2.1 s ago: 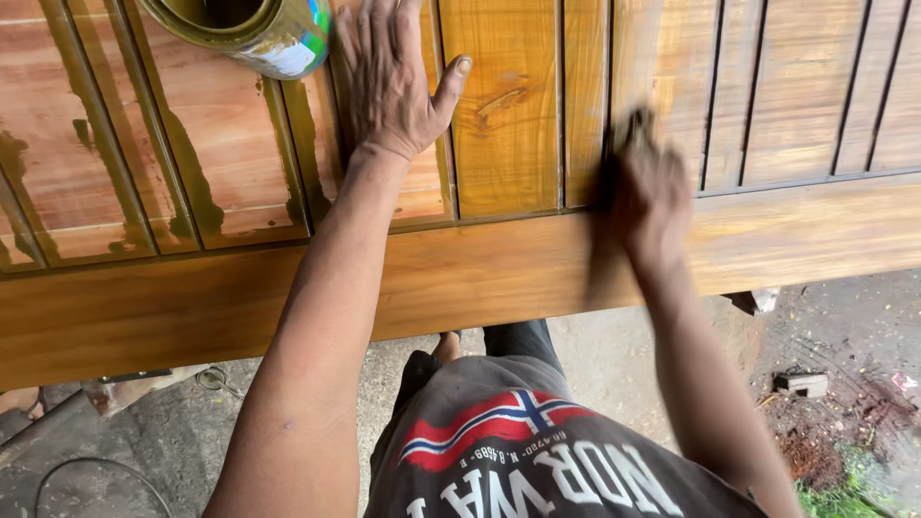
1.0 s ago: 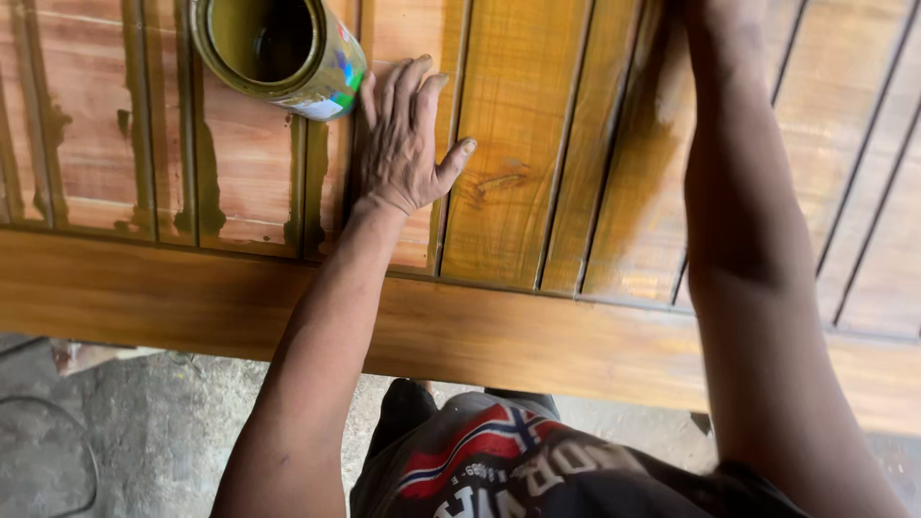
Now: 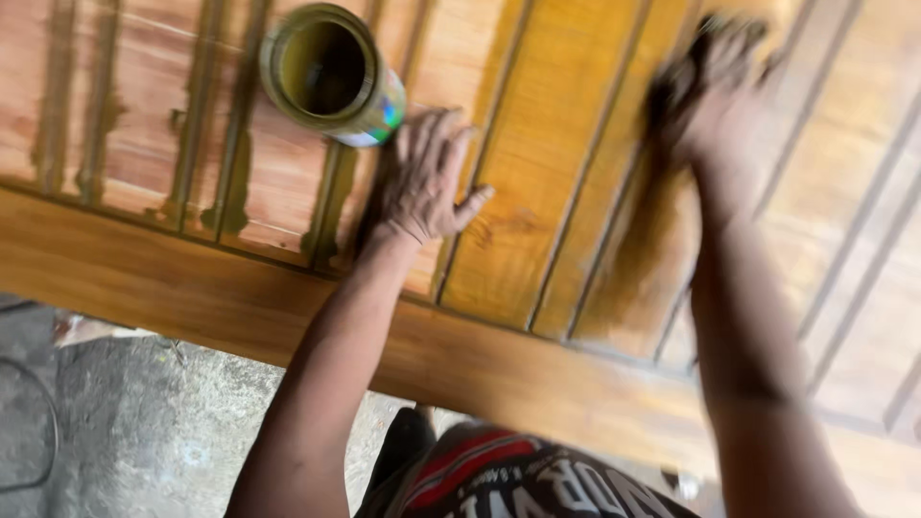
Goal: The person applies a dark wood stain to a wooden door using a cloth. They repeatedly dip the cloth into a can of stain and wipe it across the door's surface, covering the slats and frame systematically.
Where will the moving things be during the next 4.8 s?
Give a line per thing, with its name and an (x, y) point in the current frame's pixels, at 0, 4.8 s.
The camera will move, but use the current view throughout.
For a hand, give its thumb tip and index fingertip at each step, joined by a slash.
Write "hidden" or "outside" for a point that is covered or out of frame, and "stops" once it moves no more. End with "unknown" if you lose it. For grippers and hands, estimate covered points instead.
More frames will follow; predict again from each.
stain-soaked cloth: (724, 40) (691, 60)
right hand: (680, 73)/(736, 20) (681, 49)/(686, 52)

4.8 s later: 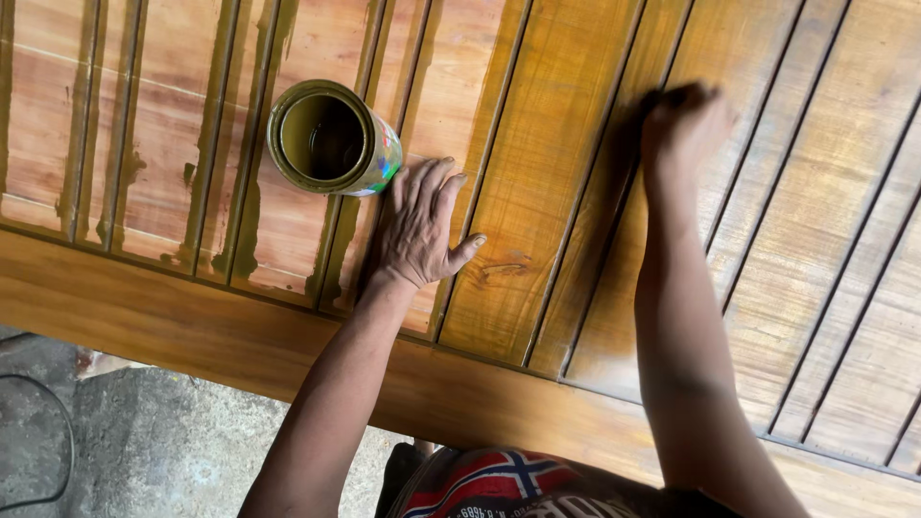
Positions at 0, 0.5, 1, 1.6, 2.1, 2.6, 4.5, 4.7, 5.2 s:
stain-soaked cloth: (676, 98) outside (690, 14) (541, 329) (589, 223) (643, 104) (718, 171) (642, 393) (672, 348)
right hand: (666, 88)/(672, 90) outside (698, 19)/outside (544, 326)/(546, 306) unknown

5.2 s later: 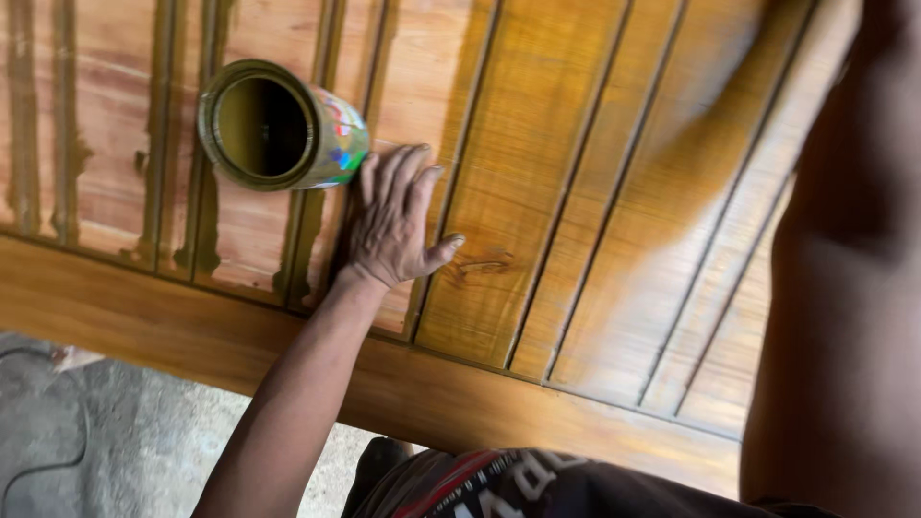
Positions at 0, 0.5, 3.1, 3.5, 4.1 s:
stain-soaked cloth: (657, 355) (697, 303) (569, 374) (506, 382) (420, 240)
left hand: (463, 239)/(434, 165) (465, 235)/(439, 161) (176, 437)/(157, 391) (194, 428)/(156, 411) (295, 263)/(208, 204)

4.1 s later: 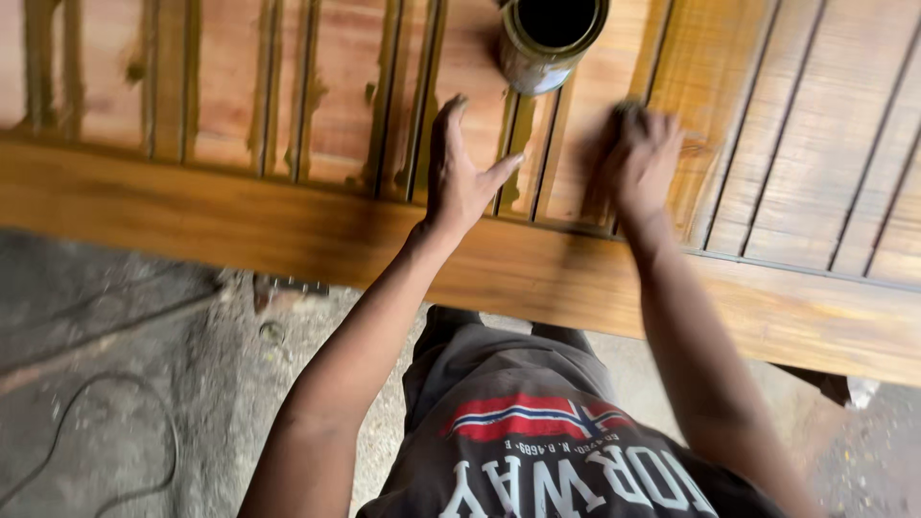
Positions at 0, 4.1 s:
left hand: (517, 155)/(462, 97) (520, 46)/outside
right hand: (622, 139)/(620, 116) outside

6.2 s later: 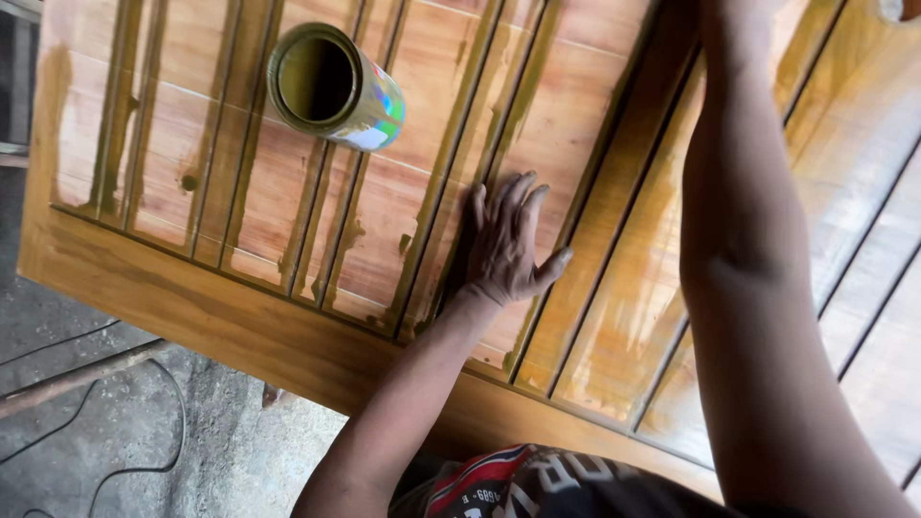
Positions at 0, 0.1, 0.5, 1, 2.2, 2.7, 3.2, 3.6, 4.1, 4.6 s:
stain-soaked cloth: hidden hidden (562, 390) hidden (446, 352) (494, 311) (540, 273) (504, 376) (666, 443) (642, 499)
left hand: (572, 252)/(544, 188) (572, 249)/(544, 190) (565, 239)/(534, 187) (369, 475)/(350, 432) (337, 485)/(320, 454) (356, 472)/(338, 444) (362, 480)/(345, 453) (386, 486)/(368, 459) (445, 511)/(430, 479) outside/(599, 499)

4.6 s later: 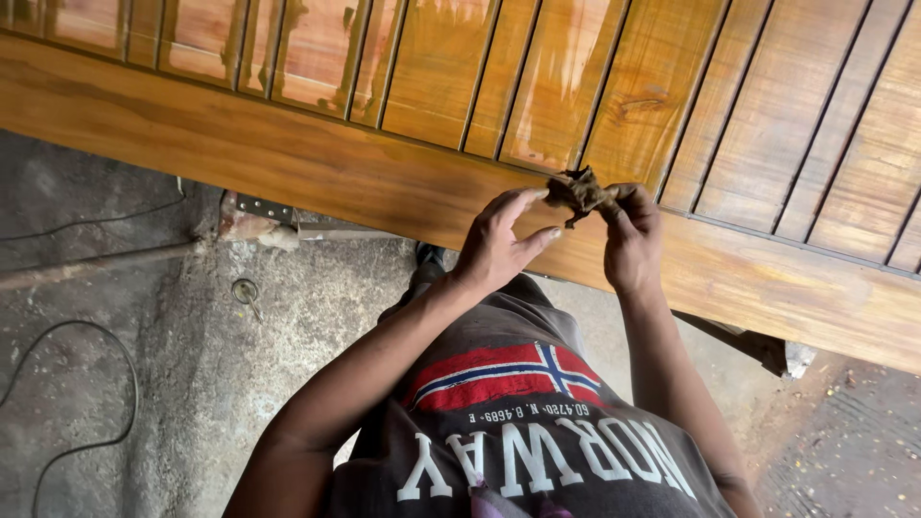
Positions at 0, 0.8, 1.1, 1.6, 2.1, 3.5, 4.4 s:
stain-soaked cloth: (577, 193) (522, 182) (526, 139) (520, 137) (516, 118) (556, 169) (606, 184)
left hand: (553, 231)/(540, 192) (472, 183)/(466, 170) (393, 88)/(382, 71) (383, 1)/outside (386, 0)/outside (392, 8)/outside (391, 7)/outside
right hand: (607, 196)/(607, 196) (541, 180)/(540, 170) (510, 164)/(534, 132) (483, 156)/(528, 126) (481, 135)/(521, 100) (518, 202)/(543, 166) (567, 208)/(608, 185)

